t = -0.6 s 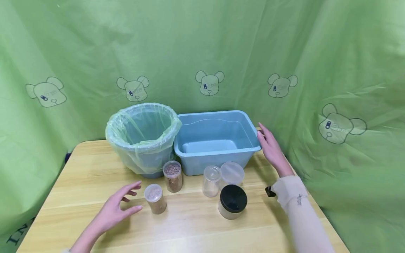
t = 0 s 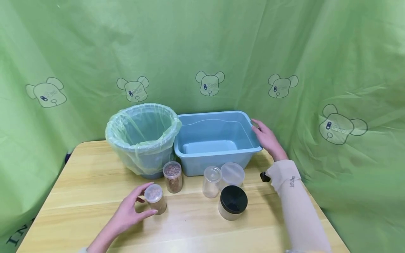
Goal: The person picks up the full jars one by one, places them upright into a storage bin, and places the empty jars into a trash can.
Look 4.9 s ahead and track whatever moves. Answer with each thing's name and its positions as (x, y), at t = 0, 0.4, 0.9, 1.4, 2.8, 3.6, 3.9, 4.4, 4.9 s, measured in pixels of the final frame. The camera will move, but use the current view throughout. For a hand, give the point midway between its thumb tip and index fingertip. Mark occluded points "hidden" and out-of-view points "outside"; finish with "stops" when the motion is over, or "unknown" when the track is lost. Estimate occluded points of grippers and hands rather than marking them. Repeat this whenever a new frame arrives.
small clear jar with brown contents: (156, 199) (156, 199) (156, 199) (159, 198) (187, 143) (199, 131) stops
left hand: (166, 195) (168, 194) (168, 195) (172, 195) (199, 142) (209, 128) stops

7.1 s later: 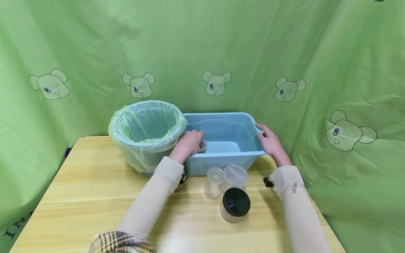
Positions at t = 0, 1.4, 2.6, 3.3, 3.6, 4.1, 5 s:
left hand: (212, 143) (211, 144) (209, 155) (195, 169) stops

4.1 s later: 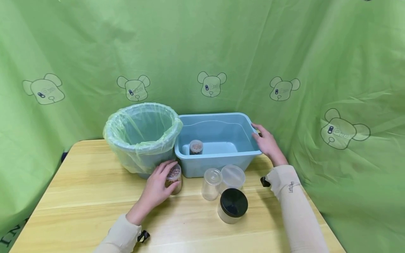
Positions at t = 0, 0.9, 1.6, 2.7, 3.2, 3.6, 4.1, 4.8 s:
clear jar of nuts: (174, 179) (174, 179) (173, 178) (172, 170) (175, 160) (181, 156) (182, 146) (188, 141)
left hand: (189, 171) (189, 171) (187, 171) (188, 161) (191, 153) (196, 148) (197, 137) (202, 134)

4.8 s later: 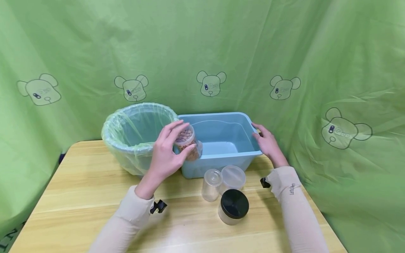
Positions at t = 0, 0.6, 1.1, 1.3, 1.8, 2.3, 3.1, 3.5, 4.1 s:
clear jar of nuts: (187, 142) (193, 137) (199, 137) (201, 138) (205, 137) (208, 137) (209, 142) (210, 144) (208, 146)
left hand: (202, 134) (208, 130) (214, 132) (215, 131) unknown

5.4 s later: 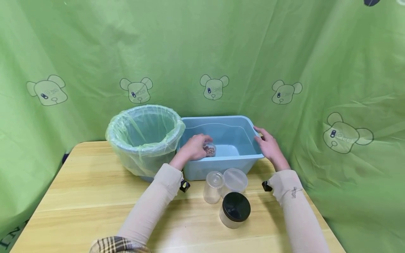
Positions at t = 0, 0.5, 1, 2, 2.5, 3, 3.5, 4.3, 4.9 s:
wide empty jar with translucent lid: (234, 182) (234, 182) (234, 182) (234, 182) (234, 182) (234, 182) (233, 182) (236, 179) (232, 161)
left hand: (219, 147) (219, 145) (218, 145) (222, 152) (217, 159) (138, 118) (130, 125) stops
right hand: (264, 130) (264, 130) (265, 131) (265, 131) (268, 126) (258, 152) (244, 174) (245, 175) (246, 160)

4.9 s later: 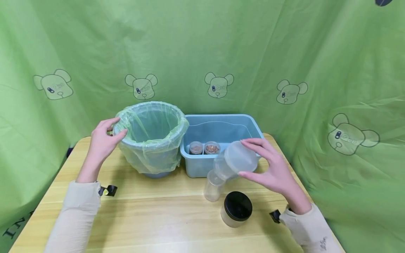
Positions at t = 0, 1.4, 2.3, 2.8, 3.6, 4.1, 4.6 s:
wide empty jar with translucent lid: (235, 160) (165, 122) hidden hidden hidden hidden hidden
empty jar with black lid: (237, 209) (237, 209) (237, 209) (237, 209) (236, 209) (235, 202) (236, 198)
right hand: (250, 158) (179, 118) (185, 124) (217, 151) (240, 200) (237, 191) (239, 190)

